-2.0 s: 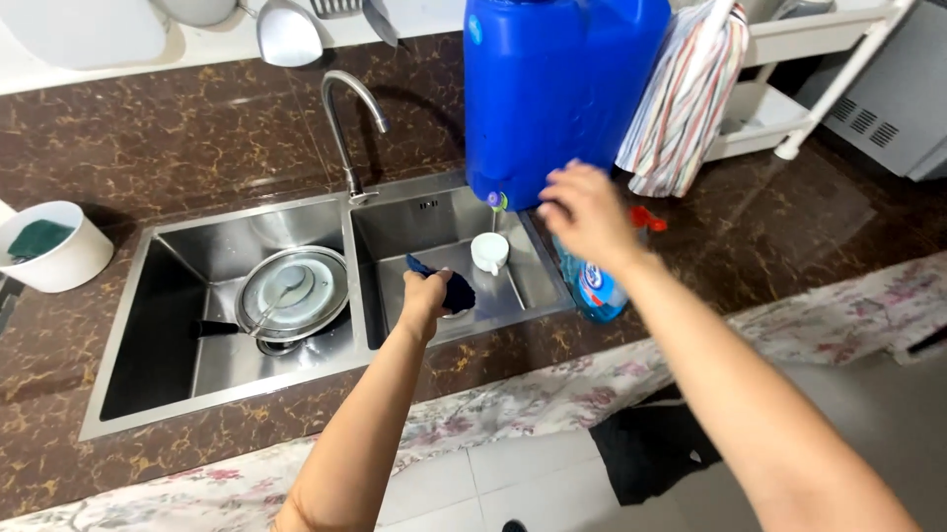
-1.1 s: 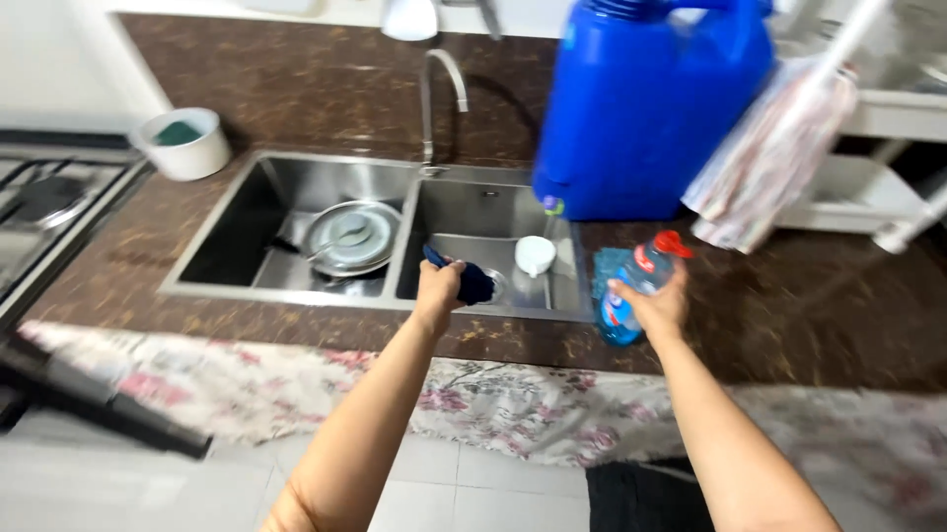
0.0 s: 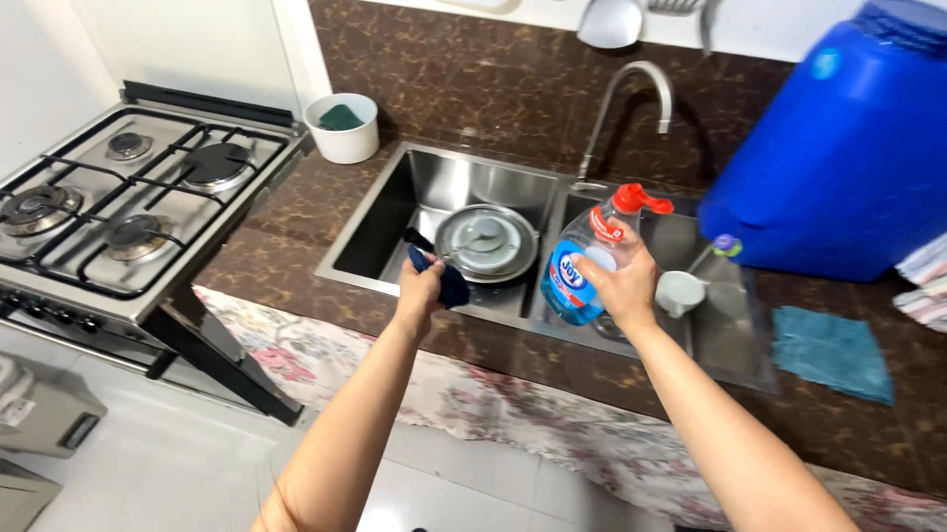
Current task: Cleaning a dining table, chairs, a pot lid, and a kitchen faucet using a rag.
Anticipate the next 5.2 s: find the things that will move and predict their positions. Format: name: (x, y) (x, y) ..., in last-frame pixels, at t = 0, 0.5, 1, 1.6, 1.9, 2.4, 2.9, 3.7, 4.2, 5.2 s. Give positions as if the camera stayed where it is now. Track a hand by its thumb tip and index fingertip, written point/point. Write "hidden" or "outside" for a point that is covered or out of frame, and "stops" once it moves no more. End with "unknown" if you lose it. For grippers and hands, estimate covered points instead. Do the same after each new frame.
dark blue rag: (447, 282) (390, 243) (397, 217) (365, 208) (362, 207) (353, 170) (388, 241) (406, 304) (354, 292) (540, 295)
dish soap bottle with red cap: (589, 263) (494, 225) (421, 161) (339, 145) stops
left hand: (443, 263)/(435, 261) (383, 217)/(390, 224) (398, 198)/(404, 198) (371, 187)/(377, 189) (371, 185)/(376, 193) (361, 140)/(367, 131) (387, 177)/(405, 194) (321, 210)/(328, 226) (365, 242)/(369, 259) (474, 241)/(478, 251)
right hand: (576, 258)/(604, 222) (485, 226)/(511, 196) (411, 165)/(426, 136) (337, 150)/(352, 126) (342, 153)/(366, 125) (412, 202)/(415, 206) (424, 228)/(397, 225) (384, 304)/(406, 304) (354, 308)/(369, 296) (531, 311)/(550, 303)

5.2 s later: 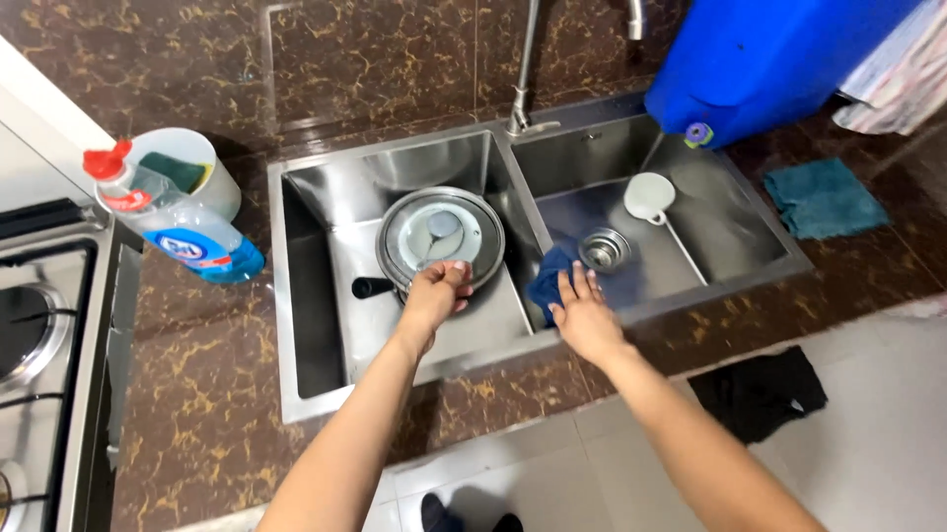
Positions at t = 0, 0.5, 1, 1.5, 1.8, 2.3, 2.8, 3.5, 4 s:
dark blue rag: (553, 279) (515, 204) (503, 163) (513, 183) (531, 222) (532, 197) (524, 203) (509, 261) (470, 222)
left hand: (460, 263)/(469, 272) (445, 212)/(453, 217) (449, 186)/(457, 194) (462, 214)/(471, 219) (467, 235)/(478, 238) (434, 244)/(445, 250) (460, 242)/(469, 247) (466, 244)/(471, 250) (361, 209)/(344, 213)
right hand: (555, 303)/(568, 282) (515, 220)/(538, 190) (498, 168)/(524, 162) (511, 207)/(533, 195) (532, 268)/(549, 220) (510, 230)/(513, 218) (528, 264)/(522, 243) (500, 236)/(515, 247) (445, 145)/(444, 123)

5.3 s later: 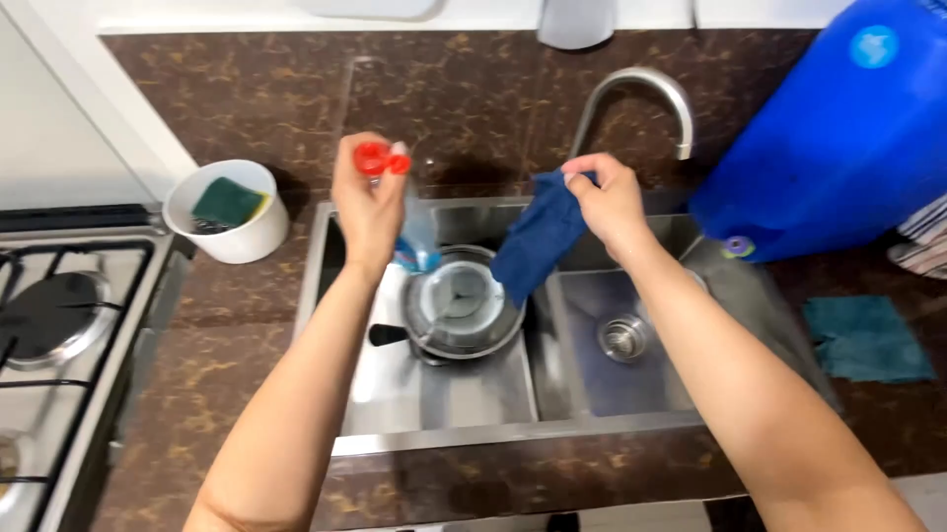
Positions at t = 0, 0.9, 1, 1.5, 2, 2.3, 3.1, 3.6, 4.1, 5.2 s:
dark blue rag: (540, 236) (629, 292) (629, 292) (629, 292) (629, 292) (629, 292) (629, 292) (577, 294) (568, 295) (628, 272)
dish soap bottle with red cap: (407, 219) (696, 272) (712, 282) (711, 303) (723, 310) (728, 317) (701, 303) (710, 297) (730, 306) (730, 306)
left hand: (401, 147)/(386, 151) (644, 201)/(636, 207) (649, 211)/(640, 221) (573, 236)/(562, 241) (578, 248)/(570, 249) (594, 252)/(588, 252) (693, 254)/(682, 266) (588, 306)/(588, 305) (595, 317)/(578, 308) (605, 237)/(622, 255)
right hand: (567, 179)/(560, 173) (671, 297)/(692, 233) (691, 294)/(695, 242) (710, 327)/(688, 283) (723, 331)/(708, 300) (724, 341)/(707, 302) (651, 332)/(678, 305) (687, 321)/(715, 296) (686, 356)/(697, 342) (607, 232)/(616, 218)

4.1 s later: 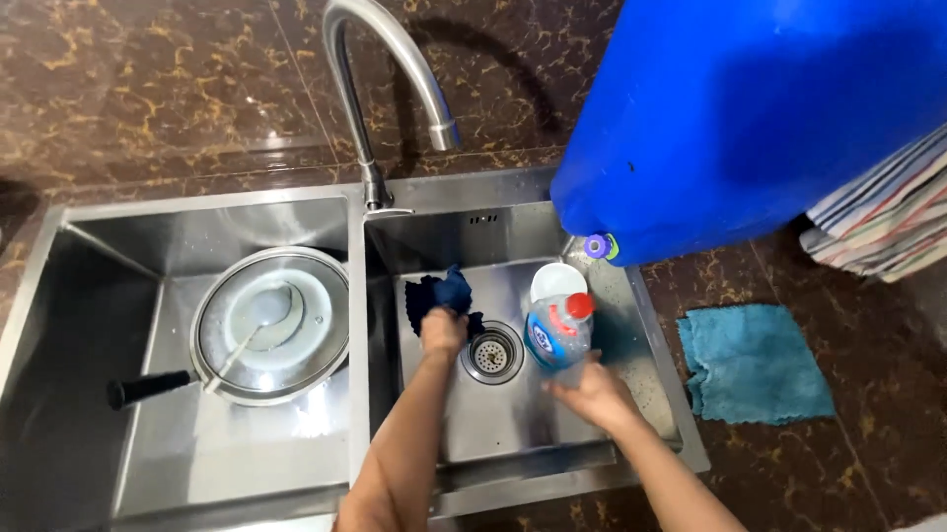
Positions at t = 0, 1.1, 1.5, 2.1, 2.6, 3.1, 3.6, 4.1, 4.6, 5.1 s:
dark blue rag: (441, 299) (473, 287) (445, 310) (490, 282) (467, 256) (489, 271) (474, 250) (461, 265) (496, 284) (494, 317)
left hand: (470, 324)/(453, 313) (423, 252)/(457, 270) (442, 274)/(436, 275) (494, 234)/(480, 227) (443, 226)/(435, 227) (460, 227)/(474, 243) (447, 243)/(454, 257) (446, 253)/(448, 255) (473, 257)/(460, 261) (431, 218)/(458, 235)
right hand: (545, 387)/(567, 363) (450, 235)/(471, 212) (429, 178)/(420, 202) (444, 208)/(439, 215) (478, 223)/(468, 227) (479, 210)/(479, 221) (441, 240)/(458, 251) (459, 267)/(468, 251) (479, 235)/(478, 227) (426, 242)/(441, 256)

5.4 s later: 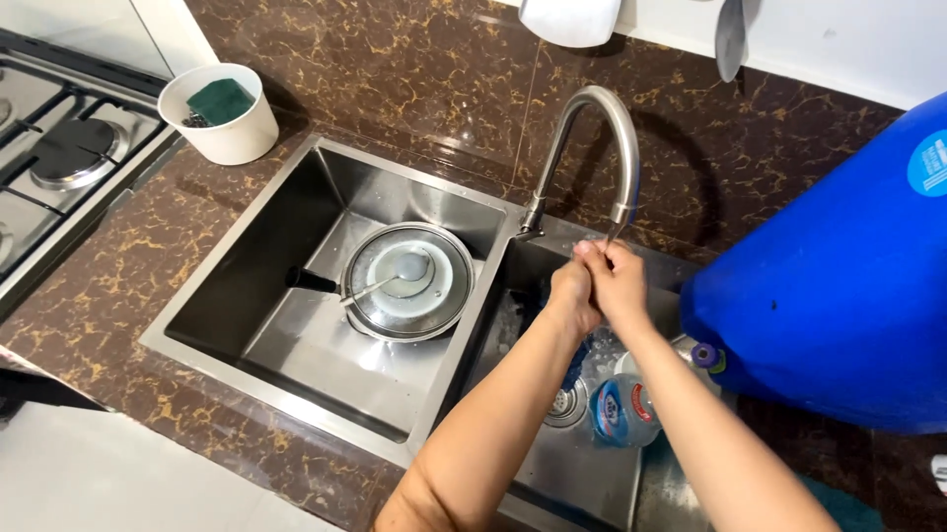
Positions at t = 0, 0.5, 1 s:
dark blue rag: (571, 355) (560, 354) (546, 327)
left hand: (578, 246)/(604, 245) (567, 282)/(577, 280) (603, 303)/(615, 309)
right hand: (585, 244)/(581, 246) (548, 236)/(546, 227) (519, 242)/(524, 241)

